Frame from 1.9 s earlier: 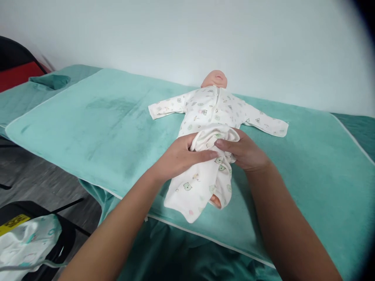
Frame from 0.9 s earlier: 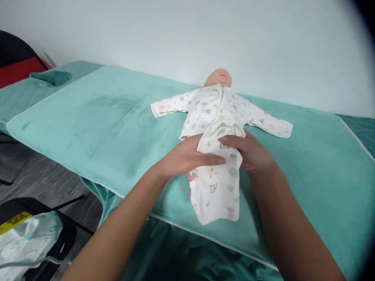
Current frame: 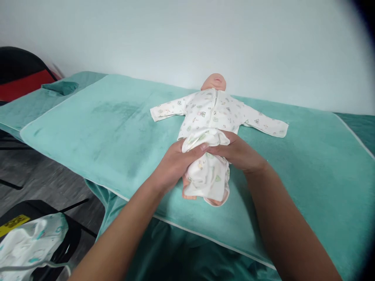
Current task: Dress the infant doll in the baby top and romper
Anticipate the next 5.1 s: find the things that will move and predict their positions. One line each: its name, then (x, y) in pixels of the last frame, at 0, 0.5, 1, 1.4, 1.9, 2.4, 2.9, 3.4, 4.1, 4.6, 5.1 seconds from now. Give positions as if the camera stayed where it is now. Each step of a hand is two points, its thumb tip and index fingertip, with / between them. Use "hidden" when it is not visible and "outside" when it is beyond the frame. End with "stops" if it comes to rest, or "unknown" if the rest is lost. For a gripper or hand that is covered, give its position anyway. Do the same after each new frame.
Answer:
white printed baby pants: (206, 168) (207, 193) (198, 195) (199, 185) (194, 175) (196, 175) (198, 172) (199, 169) (198, 172) stops
white printed baby top: (213, 112) (213, 112) (213, 112) (213, 112) (213, 112) (213, 112) (213, 112) (213, 112) (213, 110) (211, 123) (203, 118)
left hand: (208, 146)/(209, 147) (201, 195)/(199, 185) (179, 199)/(178, 193) (175, 170)/(175, 176) (178, 140)/(174, 147) (172, 171)/(170, 182) (173, 163)/(171, 173) (172, 160)/(172, 167) (197, 143)/(202, 131) (155, 127)/(152, 127) (174, 130)/(185, 124)
right hand: (205, 149)/(197, 140) (201, 173)/(201, 170) (198, 175)/(200, 175) (192, 167)/(197, 166) (193, 163)/(196, 163) (193, 155)/(199, 160) (194, 153)/(197, 158) (197, 146)/(199, 151) (208, 140)/(214, 140) (280, 144)/(281, 151) (242, 140)/(240, 134)

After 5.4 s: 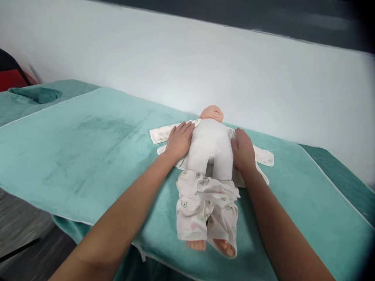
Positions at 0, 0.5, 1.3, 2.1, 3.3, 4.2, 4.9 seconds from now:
left hand: (190, 136)/(195, 127) (174, 122)/(174, 124) (185, 153)/(187, 150) (174, 168)/(177, 168) (175, 161)/(171, 170) (187, 181)/(186, 183) (202, 201)/(201, 196)
right hand: (235, 142)/(234, 133) (241, 144)/(236, 136) (233, 153)/(232, 138) (235, 191)/(229, 188) (232, 166)/(230, 156) (235, 196)/(234, 190) (241, 180)/(243, 178)

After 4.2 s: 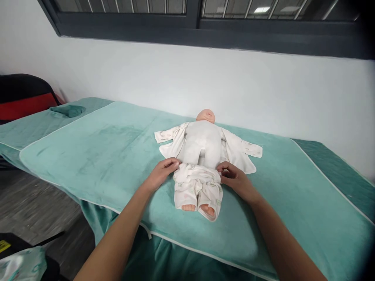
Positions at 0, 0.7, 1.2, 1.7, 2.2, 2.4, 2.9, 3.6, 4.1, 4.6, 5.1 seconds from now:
white printed baby pants: (198, 187) (202, 189) (202, 178) (203, 179) (203, 178) (201, 178) (202, 180) (203, 180) (204, 182) (201, 175) (199, 178)
left hand: (181, 165)/(181, 168) (191, 177)/(191, 175) (190, 148)/(188, 151) (188, 151)/(186, 154) (186, 155)/(186, 150) (189, 160)/(187, 152) (194, 165)/(195, 160) (183, 156)/(184, 154) (191, 162)/(189, 155) (186, 137)/(184, 137) (190, 138)/(187, 140)
right hand: (218, 176)/(218, 172) (224, 164)/(225, 163) (224, 157)/(223, 157) (220, 154)/(218, 154) (221, 162)/(216, 153) (220, 164)/(214, 153) (215, 162)/(210, 154) (222, 156)/(219, 154) (226, 155)/(225, 150) (224, 142)/(223, 147) (216, 137)/(218, 142)

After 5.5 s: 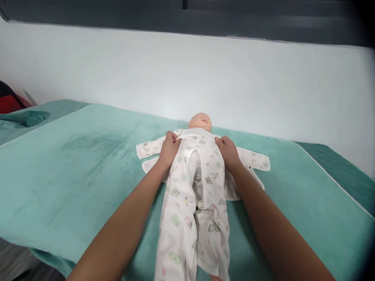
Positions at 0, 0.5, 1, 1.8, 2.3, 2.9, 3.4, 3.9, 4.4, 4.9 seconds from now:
white printed baby pants: (195, 201) (194, 204) (196, 204) (195, 204) (190, 205) (202, 206) (199, 206) (197, 201) (198, 203) (197, 194)
left hand: (178, 137)/(175, 138) (179, 154)/(179, 158) (179, 154)/(185, 152) (178, 152)/(184, 152) (178, 153)/(185, 152) (183, 153)/(187, 151) (180, 146)/(179, 147) (176, 135)/(176, 139) (186, 137)/(188, 138) (186, 127)/(185, 130)
right hand: (216, 136)/(220, 144) (218, 147)/(223, 159) (219, 162)/(218, 161) (216, 161)/(211, 157) (212, 176)/(208, 167) (216, 157)/(214, 155) (222, 158)/(223, 152) (218, 151)/(218, 148) (215, 144)/(217, 145) (215, 136)/(219, 139)

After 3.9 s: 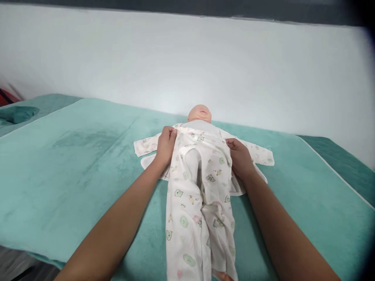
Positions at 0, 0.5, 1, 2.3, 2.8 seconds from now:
white printed baby pants: (200, 199) (201, 202) (200, 192) (199, 189) (199, 186)
left hand: (176, 131)/(176, 135) (188, 133)/(189, 134) (187, 122)/(186, 125) (186, 126)/(191, 127) (179, 149)/(182, 142)
right hand: (221, 147)/(221, 144) (218, 140)/(220, 141) (218, 131)/(222, 134) (219, 134)/(215, 130) (219, 153)/(215, 152)

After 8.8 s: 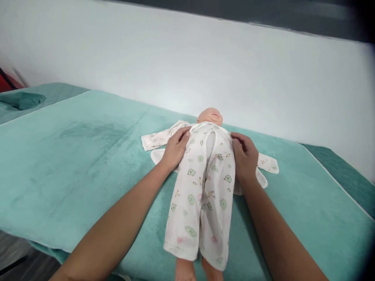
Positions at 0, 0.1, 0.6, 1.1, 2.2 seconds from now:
white printed baby pants: (202, 190) (202, 190) (201, 189) (201, 190) (202, 206)
left hand: (189, 132)/(195, 128) (190, 130)/(196, 126) (198, 125)/(195, 128) (184, 140)/(189, 136) (156, 278)/(160, 279)
right hand: (236, 141)/(231, 136) (231, 136)/(224, 132) (220, 128)/(222, 132) (229, 144)/(226, 136) outside

